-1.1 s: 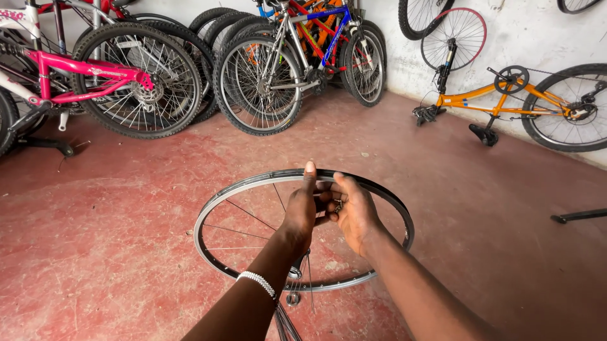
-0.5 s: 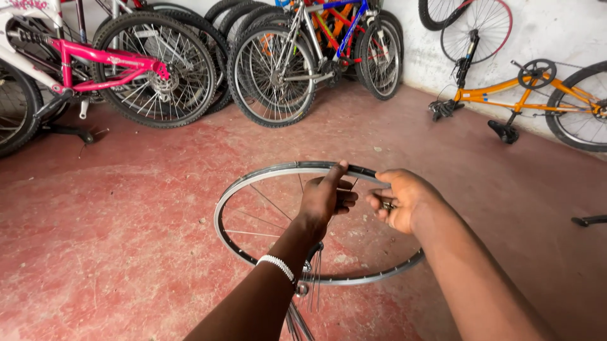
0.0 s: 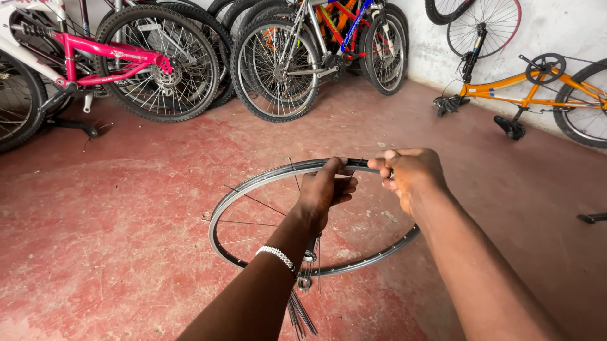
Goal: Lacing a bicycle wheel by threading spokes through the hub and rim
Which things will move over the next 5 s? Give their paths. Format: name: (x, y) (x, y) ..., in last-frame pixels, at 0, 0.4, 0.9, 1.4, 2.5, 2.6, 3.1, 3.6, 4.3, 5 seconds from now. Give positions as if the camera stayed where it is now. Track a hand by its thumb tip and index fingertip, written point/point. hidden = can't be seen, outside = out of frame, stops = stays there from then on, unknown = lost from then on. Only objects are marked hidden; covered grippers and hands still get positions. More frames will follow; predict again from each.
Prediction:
right hand: (391, 156)/(383, 156) (369, 152)/(367, 158) (368, 155)/(370, 158) (363, 152)/(365, 159) (361, 157)/(365, 159) (362, 157)/(367, 160) (359, 155)/(371, 165) (360, 159)/(363, 158) (361, 157)/(359, 154) (368, 142)/(367, 150)

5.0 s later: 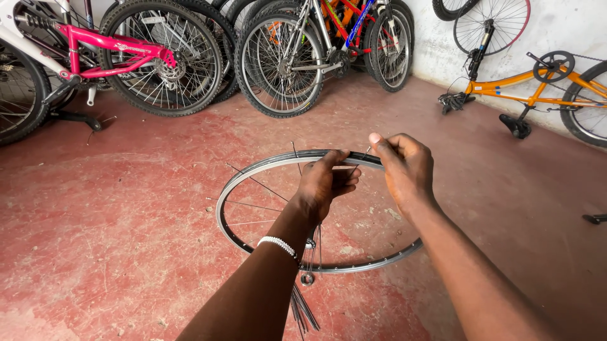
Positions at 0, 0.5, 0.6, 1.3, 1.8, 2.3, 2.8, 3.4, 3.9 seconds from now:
left hand: (347, 151)/(348, 163) (346, 147)/(336, 159) (343, 147)/(338, 160) (328, 144)/(327, 158) (331, 143)/(329, 158) (333, 145)/(332, 159) (334, 145)/(332, 159) (333, 147)/(327, 162) (330, 146)/(321, 161)
right hand: (374, 138)/(374, 147) (365, 146)/(371, 148) (365, 145)/(371, 147) (363, 147)/(366, 143) (368, 148)/(368, 145) (367, 144)/(376, 148) (384, 136)/(384, 152) (325, 235)/(323, 230) (331, 242)/(337, 251)

